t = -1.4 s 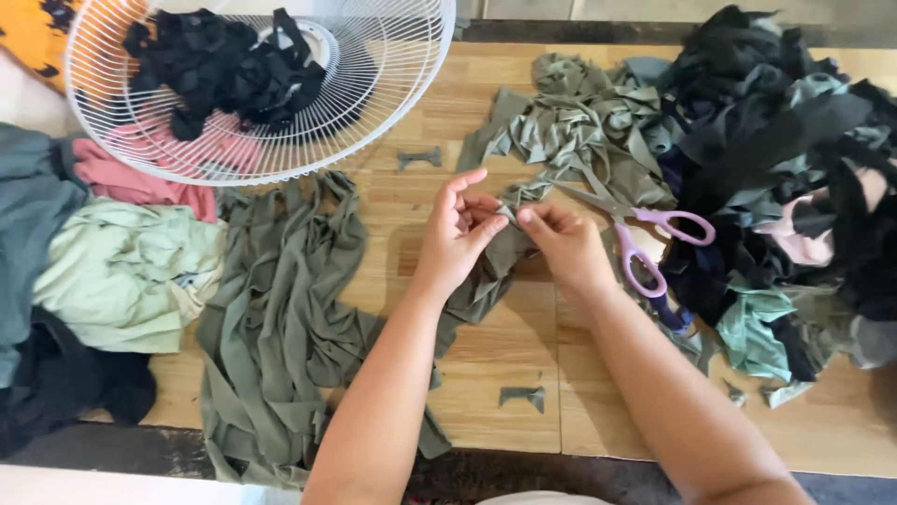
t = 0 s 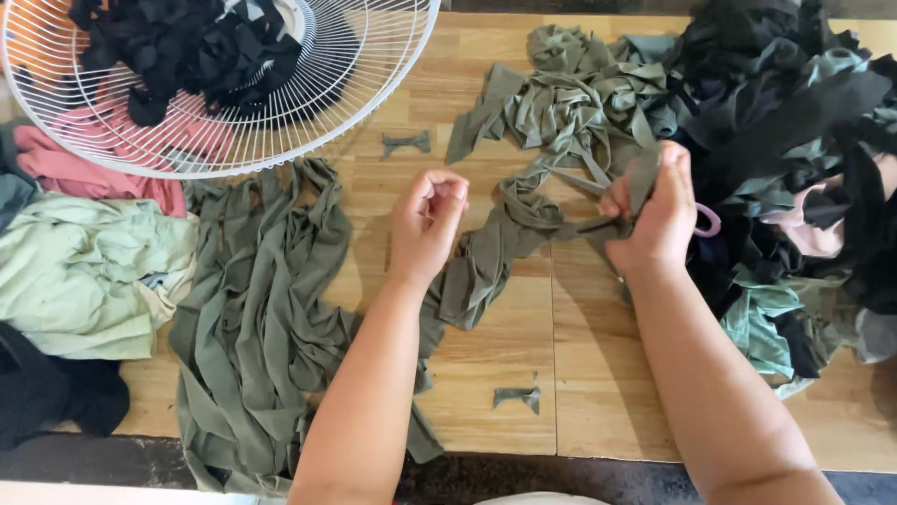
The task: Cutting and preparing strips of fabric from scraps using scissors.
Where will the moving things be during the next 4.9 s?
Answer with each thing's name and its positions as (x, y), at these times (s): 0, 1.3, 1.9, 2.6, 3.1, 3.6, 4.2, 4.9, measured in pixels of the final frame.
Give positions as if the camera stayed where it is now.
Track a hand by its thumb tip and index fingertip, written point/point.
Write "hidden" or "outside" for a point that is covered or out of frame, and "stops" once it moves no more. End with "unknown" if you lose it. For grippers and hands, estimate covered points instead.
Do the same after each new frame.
olive green fabric strip: (526, 224) (468, 227) (528, 227) (538, 161) (482, 199) (491, 239) (496, 241) (497, 233)
left hand: (464, 186)/(461, 185) (393, 177)/(397, 163) (492, 261)/(523, 214) (431, 153)/(406, 135) (507, 209)/(502, 174) (482, 248)/(486, 247) (503, 225)/(510, 216) (496, 211)/(500, 203)
right hand: (658, 152)/(649, 156) (566, 188)/(562, 203) (582, 170)/(562, 177) (588, 180)/(590, 179) (507, 242)/(505, 226) (552, 194)/(558, 161) (530, 216)/(544, 167) (524, 207)/(520, 200)

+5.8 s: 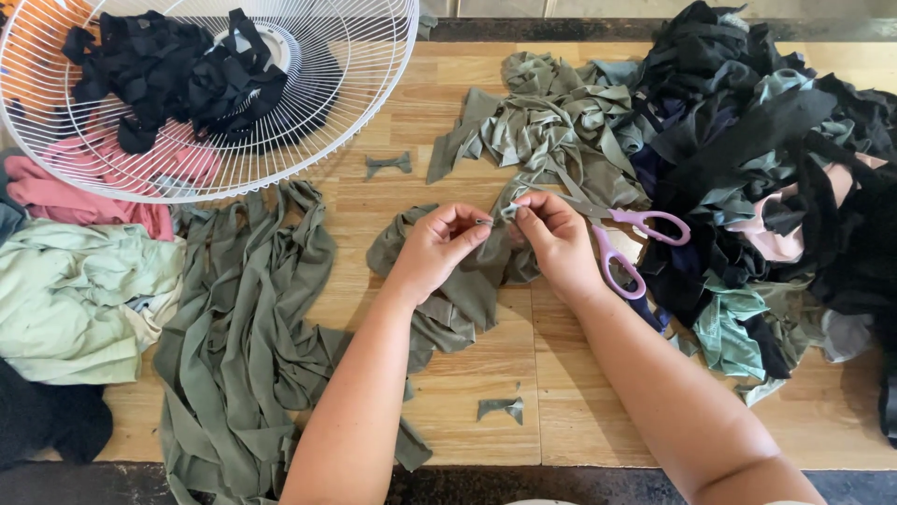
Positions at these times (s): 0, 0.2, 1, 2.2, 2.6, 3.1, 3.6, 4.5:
left hand: (486, 231)/(486, 222) (487, 237)/(493, 227) (493, 245)/(498, 229) (485, 234)/(484, 181) (477, 216)/(464, 176) (484, 221)/(470, 182) (478, 214)/(462, 175) (493, 227)/(479, 222)
right hand: (520, 210)/(515, 208) (517, 212)/(506, 202) (525, 206)/(523, 199) (512, 216)/(512, 209) (505, 222)/(492, 216) (498, 229)/(486, 226) (506, 219)/(494, 218) (515, 222)/(499, 220)

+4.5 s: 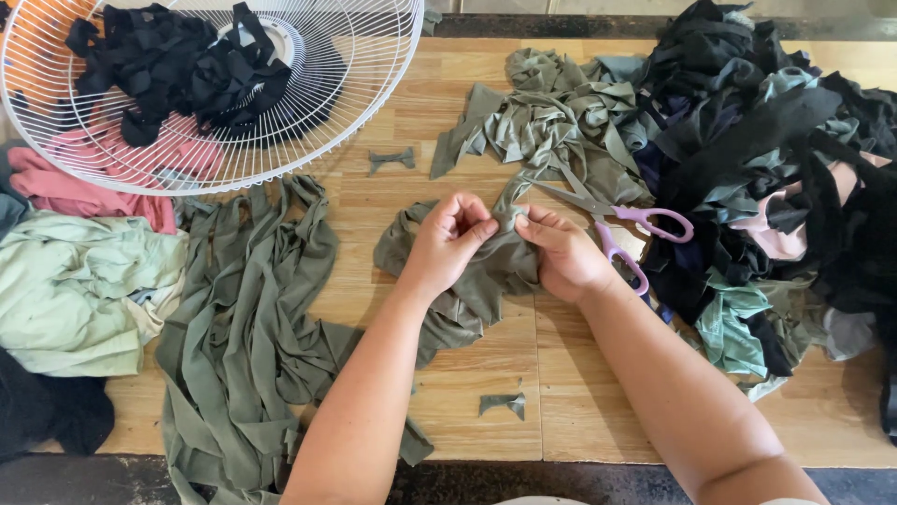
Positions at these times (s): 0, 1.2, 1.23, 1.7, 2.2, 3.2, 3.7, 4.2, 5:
olive green fabric strip: (498, 245) (480, 249) (476, 249) (451, 237) (497, 271) (478, 256) (474, 236) (482, 251) (490, 258)
left hand: (496, 224)/(482, 219) (433, 185)/(436, 186) (421, 182)/(425, 184) (346, 174)/(353, 181) (466, 215)/(496, 217) (451, 229)/(477, 235) (486, 213)/(491, 203) (499, 233)/(497, 243) (478, 219)/(467, 181)
right hand: (518, 219)/(503, 217) (508, 222)/(505, 226) (505, 223)/(501, 230) (543, 216)/(540, 192) (504, 246)/(495, 246) (551, 213)/(564, 178) (504, 255)/(482, 248) (519, 215)/(513, 216) (549, 195)/(542, 187)

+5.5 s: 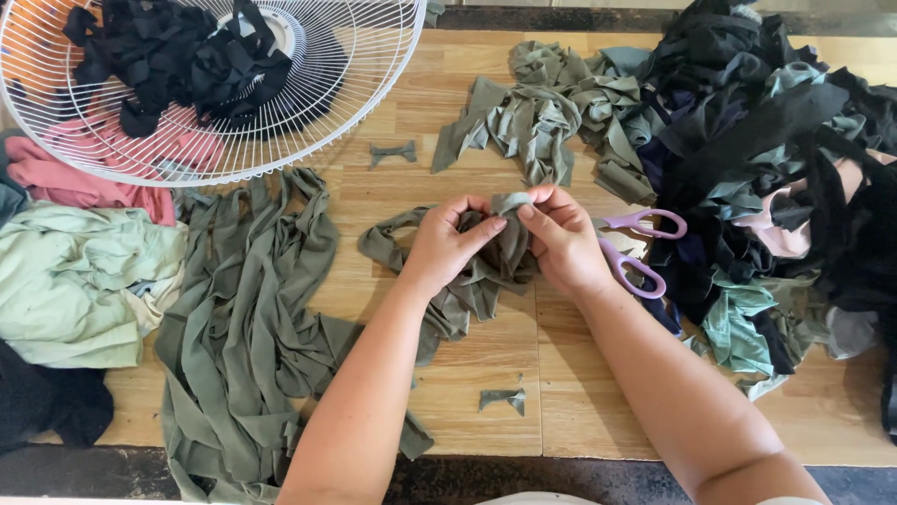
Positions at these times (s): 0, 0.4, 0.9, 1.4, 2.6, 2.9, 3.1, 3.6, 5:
left hand: (503, 226)/(498, 216) (501, 221)/(490, 220) (503, 222)/(496, 191) (496, 216)/(495, 214) (502, 226)/(508, 209) (485, 213)/(485, 213) (488, 216)/(484, 216) (490, 218)/(480, 199) (504, 215)/(498, 207)
right hand: (527, 210)/(529, 198) (510, 221)/(503, 208) (522, 211)/(511, 211) (513, 217)/(516, 208) (509, 213)/(509, 209) (506, 214)/(501, 197) (507, 214)/(507, 217) (533, 202)/(524, 194) (523, 207)/(516, 203)

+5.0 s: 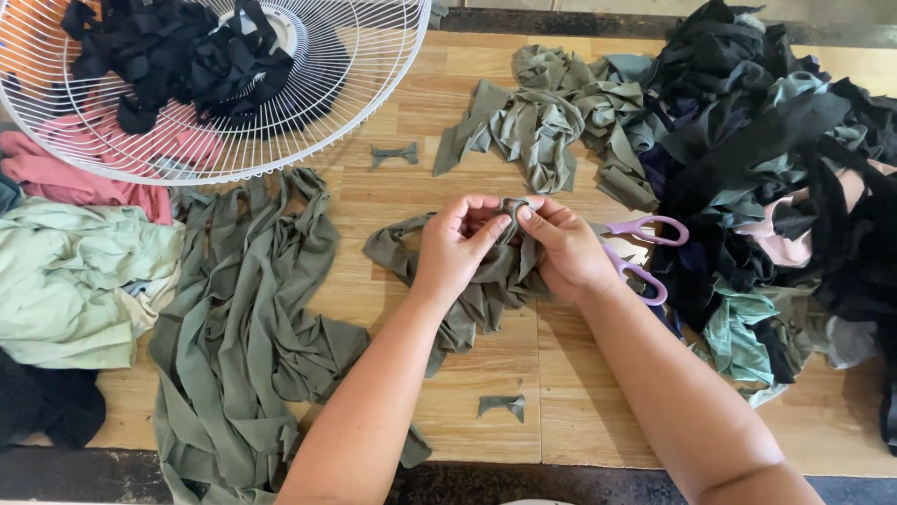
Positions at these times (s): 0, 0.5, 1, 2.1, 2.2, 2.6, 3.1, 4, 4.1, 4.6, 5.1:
olive green fabric strip: (505, 250) (504, 250) (499, 247) (492, 226) (485, 223) (477, 256) (490, 231) (482, 214) (486, 222) (496, 227) (486, 197)
left hand: (506, 219)/(500, 212) (502, 221)/(484, 210) (496, 215)/(487, 213) (475, 222)/(479, 223) (462, 205)/(467, 210) (490, 224)/(485, 223) (468, 237)/(467, 258) (454, 205)/(452, 229) (460, 210)/(452, 236) (477, 217)/(469, 246) (445, 184)/(451, 196)
right hand: (525, 212)/(518, 208) (521, 213)/(519, 214) (519, 214)/(515, 221) (654, 171)/(655, 166) (635, 171)/(640, 164) (493, 237)/(490, 209) (646, 165)/(642, 168) (613, 179)/(631, 159) (564, 203)/(581, 150) (571, 180)/(565, 177) (664, 169)/(656, 171)

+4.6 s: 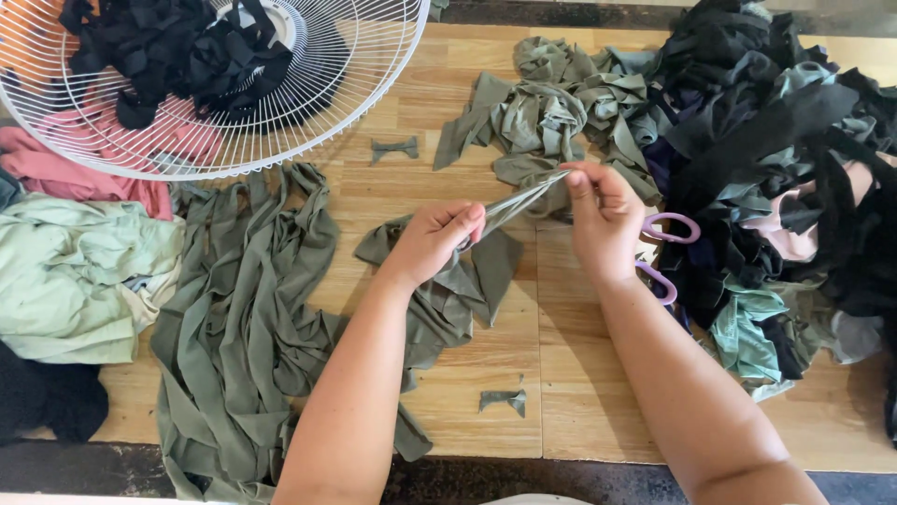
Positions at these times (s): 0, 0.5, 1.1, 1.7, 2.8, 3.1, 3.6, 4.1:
olive green fabric strip: (498, 222) (487, 192) (482, 225) (462, 204) (492, 224) (510, 215) (500, 202) (472, 232)
left hand: (478, 212)/(470, 241) (445, 178)/(452, 191) (477, 212)/(477, 198) (411, 182)/(396, 173) (507, 222)/(497, 174) (503, 227)/(500, 235) (472, 214)/(466, 220) (467, 208)/(470, 210)
right hand: (573, 174)/(567, 171) (668, 162)/(659, 165) (534, 201)/(529, 188) (552, 185)/(551, 179) (516, 212)/(513, 206) (562, 186)/(562, 185) (628, 158)/(627, 159) (492, 235)/(492, 215)

